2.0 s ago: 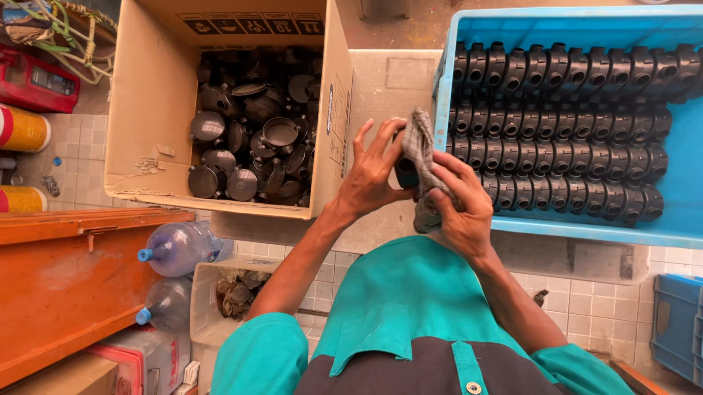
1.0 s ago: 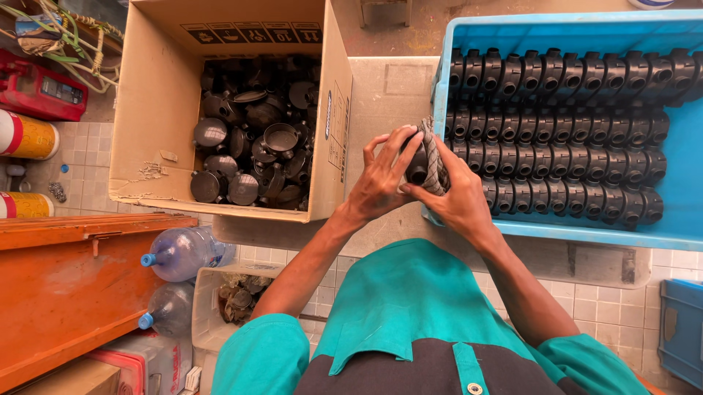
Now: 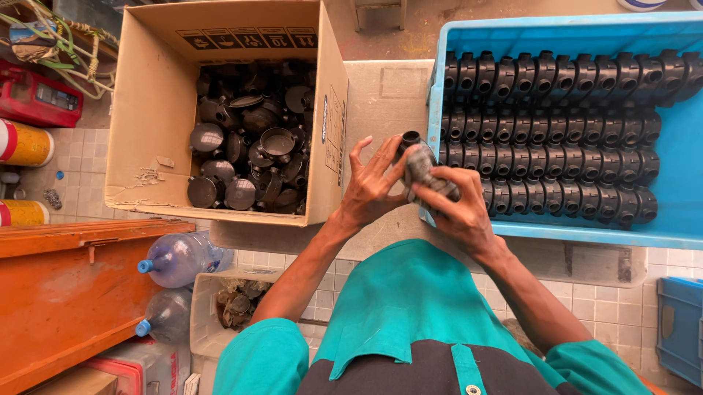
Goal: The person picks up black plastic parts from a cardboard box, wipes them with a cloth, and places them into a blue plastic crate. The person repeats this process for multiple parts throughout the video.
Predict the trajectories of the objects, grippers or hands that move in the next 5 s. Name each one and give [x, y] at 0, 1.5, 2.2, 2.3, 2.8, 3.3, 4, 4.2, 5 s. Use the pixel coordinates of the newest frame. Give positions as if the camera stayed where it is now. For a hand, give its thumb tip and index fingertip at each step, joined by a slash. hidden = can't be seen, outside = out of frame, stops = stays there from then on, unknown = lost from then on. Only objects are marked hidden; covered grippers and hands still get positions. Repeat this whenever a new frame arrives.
grey checked cloth: [425, 176] [432, 163] [448, 169] [444, 185] [447, 179] [441, 196] [442, 168] [438, 173] [444, 193]
round black plastic part: [412, 159] [412, 149] [418, 160] [419, 160] [420, 153] [429, 149] [419, 156] [423, 151] [427, 166]
left hand: [415, 182]/[417, 150] [421, 187]/[398, 115] [410, 189]/[428, 132] [415, 186]/[424, 126] [424, 174]/[424, 126] [432, 179]/[414, 116] [425, 190]/[409, 130] [428, 183]/[410, 124] [421, 180]/[437, 152]
right hand: [425, 197]/[416, 190] [424, 192]/[434, 158] [438, 172]/[449, 136] [452, 162]/[447, 133] [439, 166]/[460, 158] [427, 175]/[442, 143] [424, 190]/[440, 165] [431, 181]/[429, 179] [424, 182]/[441, 153]

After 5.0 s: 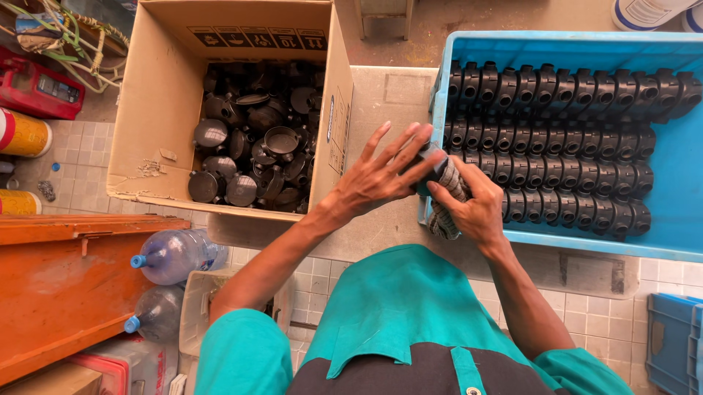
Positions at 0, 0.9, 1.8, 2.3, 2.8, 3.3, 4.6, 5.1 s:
grey checked cloth: [447, 195] [446, 198] [443, 197] [448, 201] [439, 182] [456, 179] [433, 203] [433, 203]
round black plastic part: [432, 168] [425, 167] [424, 163] [427, 169] [420, 139] [409, 146] [433, 166] [491, 151]
left hand: [425, 181]/[443, 153] [431, 194]/[447, 153] [412, 180]/[437, 144] [408, 185]/[440, 137] [426, 171]/[403, 108] [416, 175]/[390, 118] [431, 192]/[423, 145] [484, 178]/[502, 141]
right hand: [428, 183]/[445, 156] [425, 190]/[450, 151] [436, 173]/[448, 150] [437, 175]/[447, 149] [425, 191]/[441, 161] [451, 183]/[458, 160] [452, 179]/[456, 154] [487, 181]/[501, 139]

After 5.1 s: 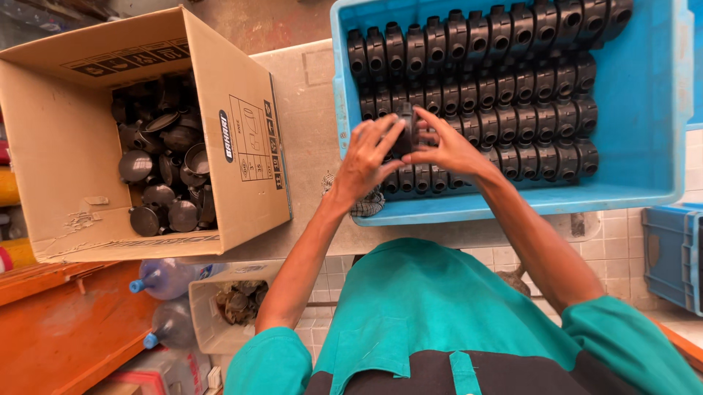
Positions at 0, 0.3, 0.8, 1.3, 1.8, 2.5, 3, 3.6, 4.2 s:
grey checked cloth: [365, 201] [365, 201] [365, 201] [365, 201] [365, 201] [365, 201] [365, 201] [365, 201] [345, 184]
round black plastic part: [403, 131] [383, 119] [366, 101] [360, 99] stops
round black plastic part: [135, 166] [135, 166] [135, 166] [135, 166] [135, 166] [135, 166] [138, 167] [216, 195] [295, 214]
left hand: [404, 159]/[406, 121] [380, 128]/[383, 111] [378, 116]/[367, 102] [376, 119]/[368, 96] [316, 178]/[301, 157] [162, 188]/[118, 158] [152, 193]/[121, 160] [237, 220]/[171, 184] [315, 231]/[272, 195]
right hand: [405, 164]/[416, 111] [384, 146]/[386, 102] [373, 130]/[377, 96] [372, 130]/[385, 86] [372, 121]/[378, 107] [151, 195]/[127, 162] [151, 191]/[142, 148] [237, 231]/[231, 158] [350, 202]/[356, 177]

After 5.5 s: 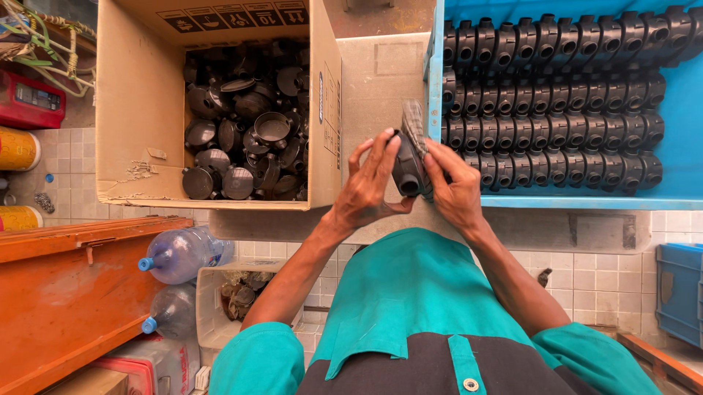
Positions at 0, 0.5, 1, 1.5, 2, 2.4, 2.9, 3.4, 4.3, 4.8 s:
grey checked cloth: [416, 132] [428, 150] [447, 153] [409, 141] [390, 160] [421, 152] [412, 144] [432, 153] stops
round black plastic part: [408, 165] [409, 156] [396, 153] [392, 151] [408, 147] [408, 152] [408, 158] [411, 170] [404, 143] [399, 132]
left hand: [414, 190]/[397, 140] [414, 186]/[385, 128] [406, 181]/[391, 126] [410, 176]/[389, 117] [416, 186]/[391, 127] [420, 181]/[394, 120] [422, 180]/[400, 132] [421, 191]/[410, 131] [407, 170]/[402, 112] [412, 157]/[402, 106]
right hand: [426, 155]/[420, 141] [416, 172]/[432, 138] [461, 154]/[457, 140] [409, 172]/[406, 151] [404, 195]/[398, 173] [397, 182]/[423, 142] [420, 175]/[409, 151] [422, 158]/[431, 125] [421, 167]/[437, 133] [432, 156]/[437, 130]

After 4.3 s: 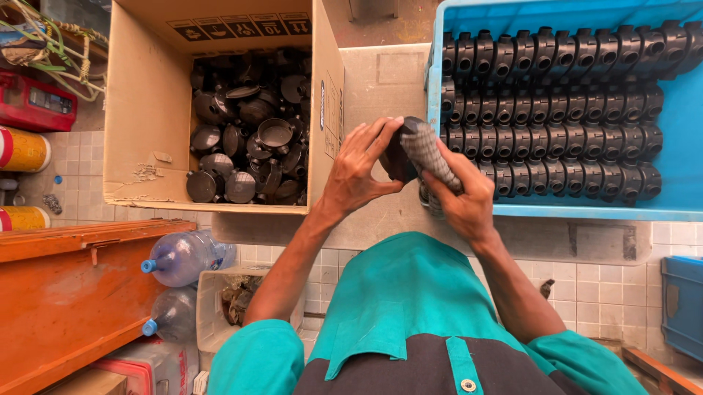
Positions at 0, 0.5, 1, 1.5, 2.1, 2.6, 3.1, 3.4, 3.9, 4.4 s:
grey checked cloth: [431, 159] [432, 155] [439, 157] [443, 168] [433, 165] [431, 170] [438, 174] [430, 183] [433, 164] [422, 172]
round black plastic part: [402, 150] [397, 140] [408, 145] [408, 166] [407, 140] [406, 159] [412, 160] [408, 149] stops
left hand: [405, 176]/[400, 120] [410, 163]/[400, 114] [422, 171]/[406, 119] [395, 192]/[423, 135] [413, 162]/[414, 116] [394, 189]/[416, 130] [417, 191]/[423, 134] [423, 178]/[407, 119] [400, 171]/[411, 125] [409, 178]/[406, 124]
right hand: [418, 174]/[434, 141] [429, 163]/[434, 138] [423, 169]/[435, 142] [430, 152]/[433, 133] [421, 169]/[439, 133] [426, 154]/[424, 129] [437, 153]/[442, 128] [425, 170]/[437, 142] [435, 154]/[443, 116] [415, 178]/[421, 151]

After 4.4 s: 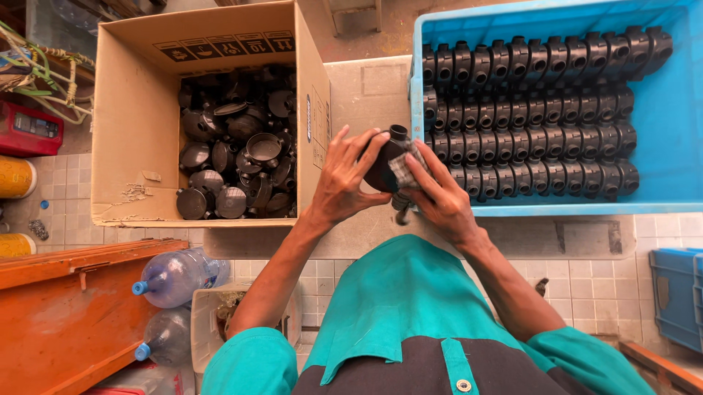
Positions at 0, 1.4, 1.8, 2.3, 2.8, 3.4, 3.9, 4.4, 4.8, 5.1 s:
grey checked cloth: [406, 179] [409, 187] [422, 177] [416, 177] [419, 189] [434, 180] [444, 189] [448, 198] stops
round black plastic part: [389, 160] [391, 151] [400, 154] [396, 149] [383, 139] [367, 159] [380, 158] [418, 160] [476, 138] [482, 125]
left hand: [395, 185]/[389, 133] [409, 177]/[395, 123] [403, 195]/[395, 126] [401, 182]/[390, 120] [390, 165]/[367, 118] [378, 181]/[347, 141] [396, 190]/[356, 137] [424, 187]/[397, 135] [482, 165]/[468, 112] [472, 146]/[484, 100]
right hand: [400, 184]/[405, 158] [418, 172]/[424, 149] [414, 162]/[430, 134] [413, 171]/[428, 136] [420, 170]/[415, 150] [448, 155]/[448, 142] [440, 170]/[445, 158] [435, 171]/[451, 139] [485, 157]/[493, 126] [475, 148]/[487, 115]

